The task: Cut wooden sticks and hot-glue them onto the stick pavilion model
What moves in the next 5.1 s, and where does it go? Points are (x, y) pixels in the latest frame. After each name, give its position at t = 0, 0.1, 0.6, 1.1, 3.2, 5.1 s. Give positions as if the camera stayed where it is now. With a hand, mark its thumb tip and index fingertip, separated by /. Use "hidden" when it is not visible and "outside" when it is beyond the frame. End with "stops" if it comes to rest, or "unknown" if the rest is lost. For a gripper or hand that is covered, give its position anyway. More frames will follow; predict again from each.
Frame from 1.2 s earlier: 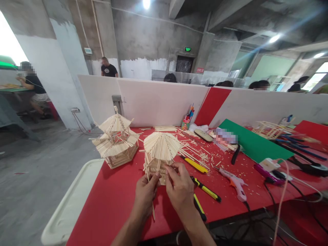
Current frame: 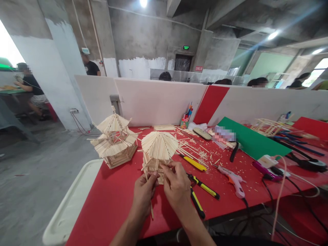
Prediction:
long wooden stick: (149, 189) (147, 187) (140, 184) (144, 201) (154, 182) (155, 188)
pink hot glue gun: (233, 179) (233, 179) (233, 179) (233, 179) (233, 179) (209, 168)
left hand: (158, 171)/(157, 177) (156, 170)/(155, 177) (149, 167)/(148, 173) (150, 183)/(153, 188) (165, 171)/(165, 177) (158, 181)/(161, 180)
right hand: (167, 173)/(160, 164) (166, 174)/(161, 165) (170, 166)/(168, 161) (168, 169)/(163, 160) (166, 169)/(164, 168) (207, 180)/(208, 176)

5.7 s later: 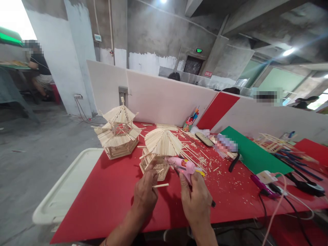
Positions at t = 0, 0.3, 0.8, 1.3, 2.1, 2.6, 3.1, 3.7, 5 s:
long wooden stick: (154, 187) (147, 181) (146, 182) (146, 182) stops
pink hot glue gun: (183, 167) (184, 166) (181, 167) (182, 167) (176, 172) (172, 175) (170, 177) (168, 180) (176, 174)
left hand: (155, 177)/(160, 175) (150, 174)/(155, 173) (149, 173)/(154, 174) (150, 174)/(153, 175) stops
right hand: (182, 177)/(186, 168) (181, 176)/(183, 168) (179, 177)/(181, 169) (179, 177)/(181, 171) (176, 181)/(177, 171) (176, 183)/(175, 171) (177, 184)/(174, 172) (177, 187)/(174, 175) (176, 182)/(177, 175)

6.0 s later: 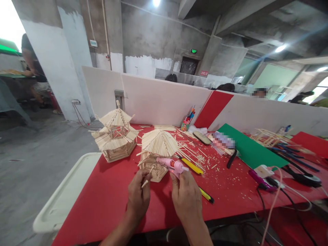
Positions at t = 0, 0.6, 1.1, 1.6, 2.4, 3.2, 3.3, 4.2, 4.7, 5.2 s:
long wooden stick: (143, 185) (143, 181) stops
left hand: (149, 175)/(151, 175) (156, 167)/(155, 173) stops
right hand: (172, 175)/(176, 169) (176, 172)/(182, 168) (176, 172)/(180, 168) (176, 170)/(181, 164) (177, 170)/(182, 164) (177, 172)/(180, 165) (177, 173)/(181, 166) (177, 172)/(182, 165) (176, 171)/(181, 165) (176, 171)/(181, 163)

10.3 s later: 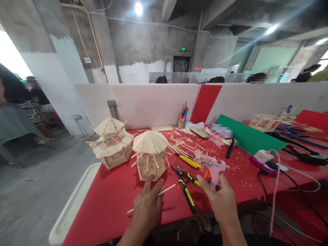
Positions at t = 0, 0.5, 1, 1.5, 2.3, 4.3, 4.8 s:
long wooden stick: (152, 198) (152, 198) (152, 198) (148, 194) (118, 172) (118, 167) (118, 167)
pink hot glue gun: (211, 165) (207, 165) (223, 170) (227, 176) stops
yellow and black cutting pliers: (186, 184) (186, 184) (186, 184) (182, 178) (183, 193) (133, 211) (136, 213)
left hand: (158, 193)/(164, 184) (153, 186)/(156, 172) (157, 188)/(153, 176) (158, 189)/(159, 187) (133, 178)/(134, 188) (135, 169)/(133, 181) (135, 168)/(131, 181)
right hand: (200, 175)/(206, 176) (205, 172)/(207, 172) (231, 175)/(232, 173) (183, 193)/(190, 174) (201, 214)/(194, 194) (163, 243)/(154, 218) (165, 245)/(155, 217)

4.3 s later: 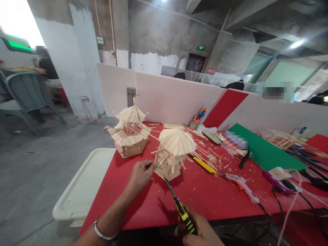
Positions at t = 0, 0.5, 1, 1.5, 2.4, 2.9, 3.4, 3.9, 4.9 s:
long wooden stick: (156, 158) (156, 158) (156, 158) (157, 158) (156, 168) (173, 186) (193, 189) (216, 196) (212, 168)
yellow and black cutting pliers: (181, 208) (181, 210) (182, 210) (182, 211) (180, 209) (185, 206) (202, 210) (219, 213) (237, 200)
left hand: (157, 162)/(154, 173) (157, 161)/(152, 173) (157, 161)/(152, 173) (157, 161)/(151, 172) (156, 168)/(151, 184) (173, 187)/(168, 202) (194, 192)/(190, 204) (220, 197)/(210, 210) (219, 172)/(210, 156)
right hand: (190, 241)/(175, 214) (191, 244)/(175, 213) (192, 245)/(176, 219) (192, 245)/(177, 221) (186, 239)/(173, 205) (193, 236)/(180, 201) (210, 241)/(194, 200) (228, 239)/(211, 202) (255, 232)/(227, 211)

